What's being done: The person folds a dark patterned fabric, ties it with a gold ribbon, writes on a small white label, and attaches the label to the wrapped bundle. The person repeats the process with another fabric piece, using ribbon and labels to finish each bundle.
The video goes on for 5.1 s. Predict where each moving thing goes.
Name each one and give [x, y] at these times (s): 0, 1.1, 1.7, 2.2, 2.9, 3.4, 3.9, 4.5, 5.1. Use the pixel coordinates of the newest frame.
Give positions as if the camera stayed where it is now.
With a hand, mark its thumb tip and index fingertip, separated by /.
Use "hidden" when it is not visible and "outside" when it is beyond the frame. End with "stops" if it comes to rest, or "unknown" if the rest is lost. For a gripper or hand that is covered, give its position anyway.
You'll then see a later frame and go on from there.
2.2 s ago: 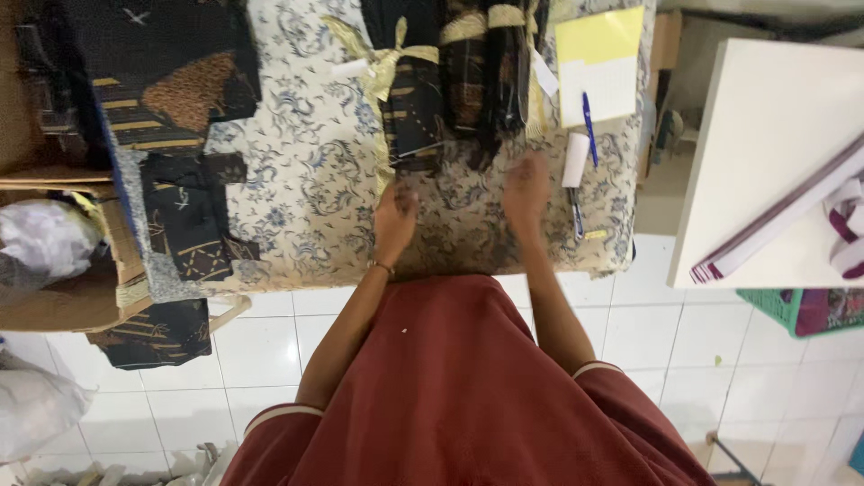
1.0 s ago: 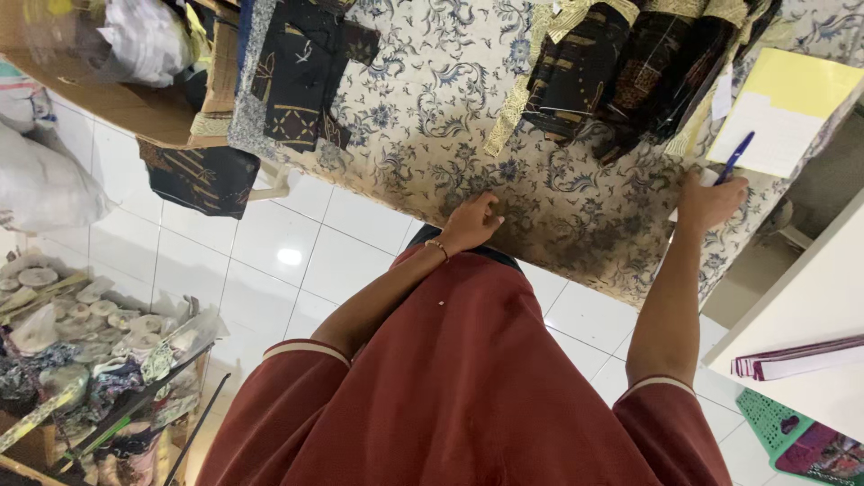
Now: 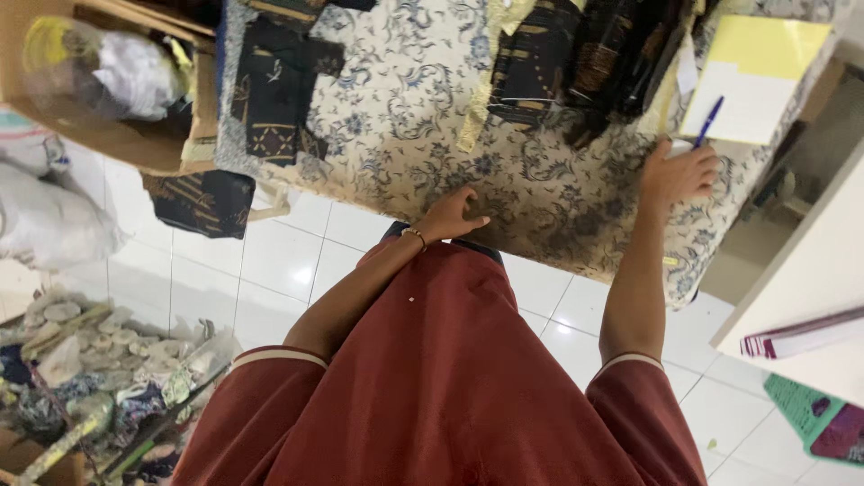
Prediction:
short gold ribbon: [475, 115] [529, 82] [436, 123] [426, 135] [387, 188] [258, 88] [253, 118] stops
long gold ribbon: hidden hidden hidden hidden hidden [220, 130] [257, 97] [231, 96] [171, 153]
left hand: [485, 222]/[472, 198] [359, 215]/[358, 204] [430, 126]/[426, 101] [404, 128]/[395, 111] [332, 210]/[339, 209] [245, 140]/[249, 141] [269, 106]/[273, 107] [228, 106]/[228, 105] [171, 156]/[183, 164]
right hand: [670, 137]/[718, 146] [489, 122]/[514, 92] [405, 155]/[407, 143] [456, 169]/[454, 155] [368, 177]/[371, 186] [213, 73]/[218, 82] [219, 89]/[220, 72] [218, 141]/[221, 139] [188, 158]/[162, 143]

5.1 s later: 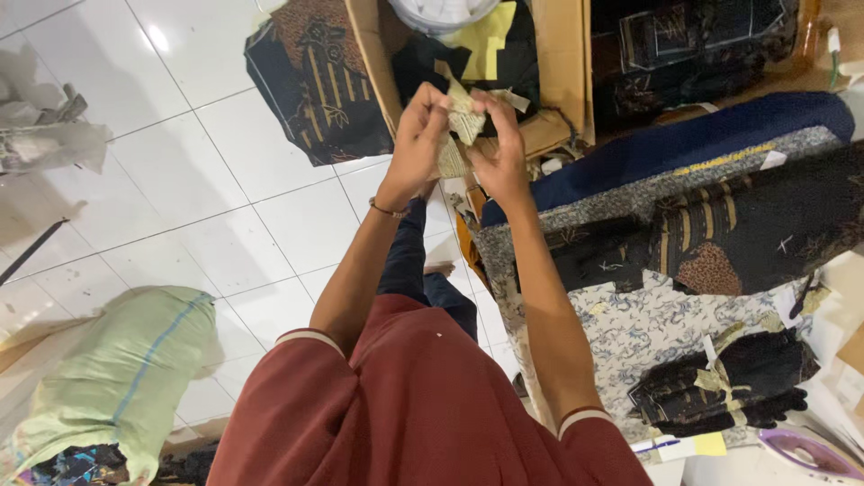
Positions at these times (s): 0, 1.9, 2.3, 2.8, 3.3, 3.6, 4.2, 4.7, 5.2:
long gold ribbon: [463, 115] [716, 151] [737, 353] [618, 306] [593, 318] [582, 300] [580, 318] [570, 314] [570, 314]
small dark patterned fabric stack: [587, 257] [587, 257] [587, 257] [587, 257] [587, 257] [587, 257] [603, 190] [586, 184] [613, 251]
left hand: [445, 97]/[442, 114] [628, 184]/[656, 112] [740, 287]/[781, 300] [605, 223]/[598, 215] [603, 285]/[614, 253] [597, 182]/[591, 135] [595, 193]/[585, 132] [588, 181]/[572, 145] [602, 250]/[599, 223]
right hand: [471, 140]/[476, 102] [828, 255]/[781, 232] [745, 430]/[717, 424] [638, 397]/[632, 400] [610, 388]/[608, 384] [619, 360]/[637, 362] [619, 261]/[620, 258] [564, 238]/[577, 237] [580, 239]/[561, 221]

